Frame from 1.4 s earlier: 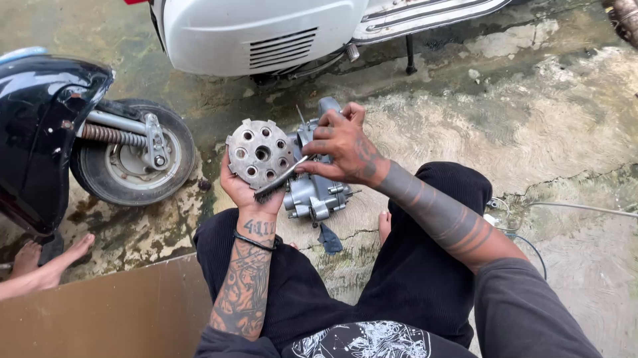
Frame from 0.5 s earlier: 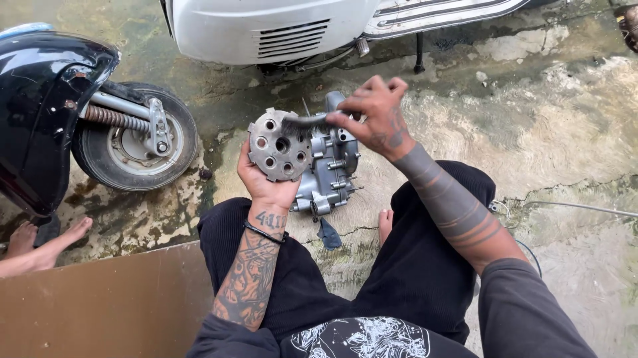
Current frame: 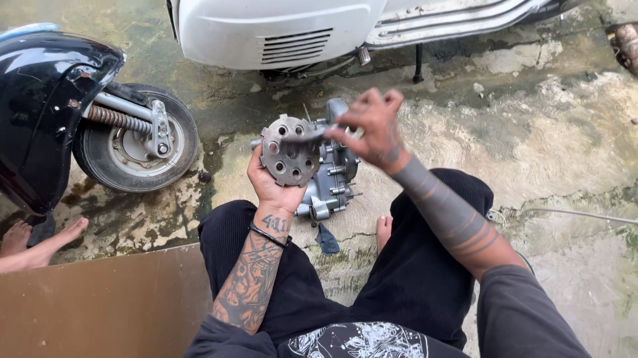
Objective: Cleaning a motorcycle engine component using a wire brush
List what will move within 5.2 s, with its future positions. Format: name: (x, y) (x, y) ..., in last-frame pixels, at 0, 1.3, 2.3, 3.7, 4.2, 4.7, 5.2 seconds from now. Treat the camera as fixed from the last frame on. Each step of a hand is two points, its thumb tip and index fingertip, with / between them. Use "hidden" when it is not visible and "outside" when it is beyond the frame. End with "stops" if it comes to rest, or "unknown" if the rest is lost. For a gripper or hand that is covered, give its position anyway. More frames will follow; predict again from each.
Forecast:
round metal clutch plate with holes: (291, 152) (297, 156) (308, 165) (313, 160) stops
wire brush with red handle: (319, 134) (319, 142) (310, 156) (318, 135) (313, 148) (319, 134) (318, 133)
left hand: (269, 140)/(284, 132) (279, 143)/(293, 136) (289, 141)/(305, 137) (297, 149)/(307, 146) (296, 146)/(306, 143) (295, 146)/(306, 141) (294, 141)/(306, 138)
right hand: (324, 132)/(339, 126) (323, 140)/(336, 132) (312, 153)/(324, 143) (324, 133)/(335, 126) (317, 146)/(329, 137) (324, 133)/(336, 124) (325, 130)/(336, 123)

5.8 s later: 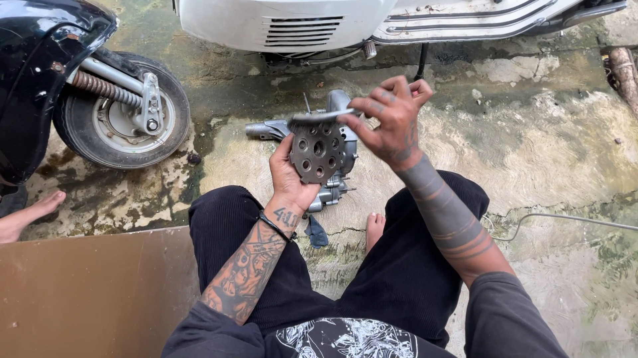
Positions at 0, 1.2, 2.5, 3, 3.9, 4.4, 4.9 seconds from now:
round metal clutch plate with holes: (318, 148) (317, 151) (287, 133) (279, 132) (263, 131) stops
wire brush with red handle: (331, 116) (327, 125) (345, 105) (330, 125) (326, 133) (324, 142) (325, 138)
left hand: (300, 132)/(312, 131) (297, 133)/(311, 132) (272, 135)/(270, 134) (268, 131)/(269, 126) (243, 136)/(255, 123) (247, 132)/(260, 118) (246, 133)/(259, 120)
right hand: (338, 114)/(350, 109) (334, 122)/(348, 116) (348, 106)/(358, 105) (336, 120)/(348, 121) (328, 131)/(342, 126) (324, 143)/(336, 134) (324, 138)/(338, 129)

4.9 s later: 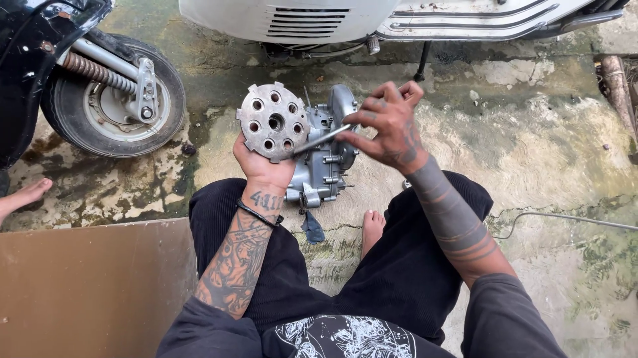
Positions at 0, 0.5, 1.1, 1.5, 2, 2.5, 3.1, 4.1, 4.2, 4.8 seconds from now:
round metal clutch plate with holes: (273, 121) (275, 121) (274, 122) (276, 122) (275, 121) (274, 123) (271, 122) (287, 125) (289, 125) (292, 131)
wire brush with red handle: (333, 134) (335, 134) (331, 138) (335, 130) (331, 133) (328, 139) (332, 131) (347, 110) (376, 80) (333, 121)
left hand: (251, 125)/(265, 112) (254, 123)/(267, 111) (256, 122)/(267, 111) (258, 122)/(270, 110) (260, 120)/(271, 110) (262, 119)/(273, 108) (265, 116)/(275, 107) (278, 121)/(287, 113) stops
right hand: (333, 134)/(347, 125) (337, 131)/(351, 122) (331, 134)/(344, 126) (338, 128)/(351, 121) (332, 131)/(347, 123) (330, 137)/(344, 129) (335, 127)/(349, 121) (355, 108)/(362, 99) (379, 80)/(392, 78) (337, 121)/(350, 117)

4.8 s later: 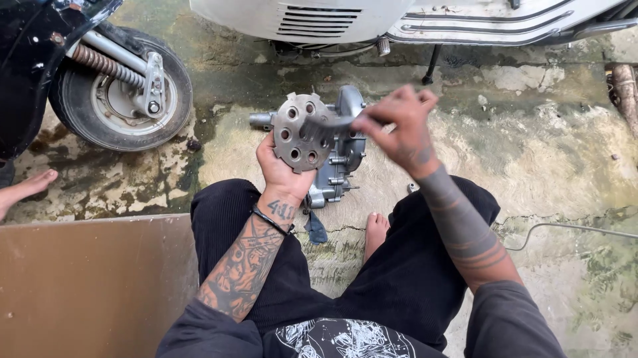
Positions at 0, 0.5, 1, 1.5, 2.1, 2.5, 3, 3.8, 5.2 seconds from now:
round metal clutch plate with holes: (302, 132) (315, 137) (328, 142) (326, 147) (323, 147) (322, 147) (321, 146) (319, 142) (278, 172)
wire brush with red handle: (343, 123) (323, 146) (351, 106) (339, 128) (336, 125) (336, 125) (336, 124) (330, 128) (318, 140)
left hand: (292, 124)/(299, 116) (301, 125)/(312, 125) (314, 135)/(321, 130) (313, 137)/(319, 130) (312, 136)/(317, 129) (313, 136)/(317, 128) (312, 134)/(316, 127) (305, 134)/(316, 123) (266, 165)/(270, 164)
right hand: (347, 123)/(360, 120) (325, 146)/(336, 136) (358, 105)/(370, 105) (343, 125)/(353, 124) (342, 124)/(352, 123) (343, 124)/(351, 123) (343, 124)/(349, 123) (338, 127)/(345, 119) (330, 140)/(331, 127)

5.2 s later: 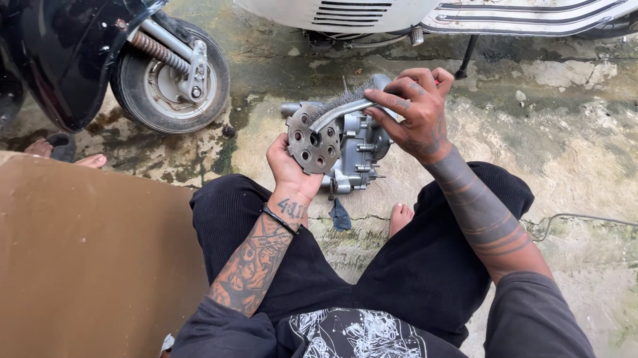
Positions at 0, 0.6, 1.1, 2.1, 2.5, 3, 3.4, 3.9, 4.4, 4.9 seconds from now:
round metal clutch plate with holes: (313, 138) (261, 183) (275, 173) (361, 102) (372, 91) (338, 104) (346, 123) (355, 133) (360, 135) (362, 136)
wire brush with red handle: (353, 106) (420, 125) (518, 154) (424, 145) (444, 156) (443, 153) (425, 155) (415, 158) (410, 161) (408, 163)
left hand: (302, 132)/(306, 130) (231, 178)/(251, 160) (258, 165)/(267, 156) (346, 101)/(357, 90) (350, 99)/(364, 91) (329, 98)/(341, 106) (344, 109)/(352, 113) (359, 110)/(369, 111) (365, 118)/(373, 121) (370, 120)/(376, 125)
right hand: (365, 107)/(366, 94) (428, 129)/(434, 124) (521, 172)/(512, 165) (422, 169)/(419, 147) (430, 188)/(435, 160) (423, 187)/(433, 156) (399, 193)/(434, 158) (406, 190)/(427, 153) (403, 196)/(422, 156) (407, 200)/(418, 158)

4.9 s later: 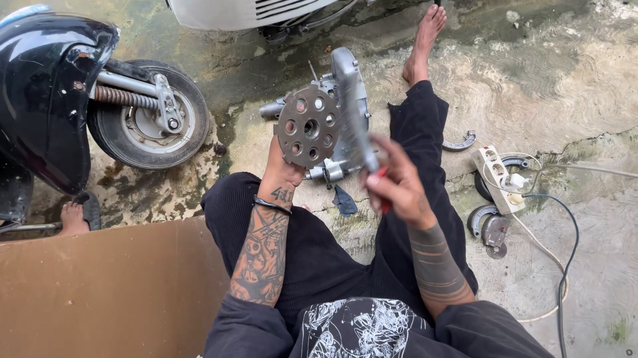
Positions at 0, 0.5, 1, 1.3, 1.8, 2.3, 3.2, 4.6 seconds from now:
round metal clutch plate with holes: (308, 127) (303, 125) (300, 130) (299, 129) (295, 126) (296, 126) (289, 130) (339, 148)
wire brush with red handle: (361, 141) (363, 132) (362, 129) (333, 154) (378, 120) (360, 127) (341, 132) (389, 113)
left hand: (309, 108)/(320, 111) (312, 106)/(322, 111) (313, 112)/(321, 119) (315, 108)/(321, 115) (309, 110)/(315, 120) (313, 111)/(317, 125) (291, 112)/(306, 123) (336, 121)/(342, 132)
right hand: (370, 180)/(372, 132) (374, 163)/(374, 126) (377, 162)/(375, 132) (359, 181)/(349, 155) (388, 146)/(387, 116) (373, 160)/(373, 130) (352, 168)/(351, 137) (390, 142)/(398, 113)

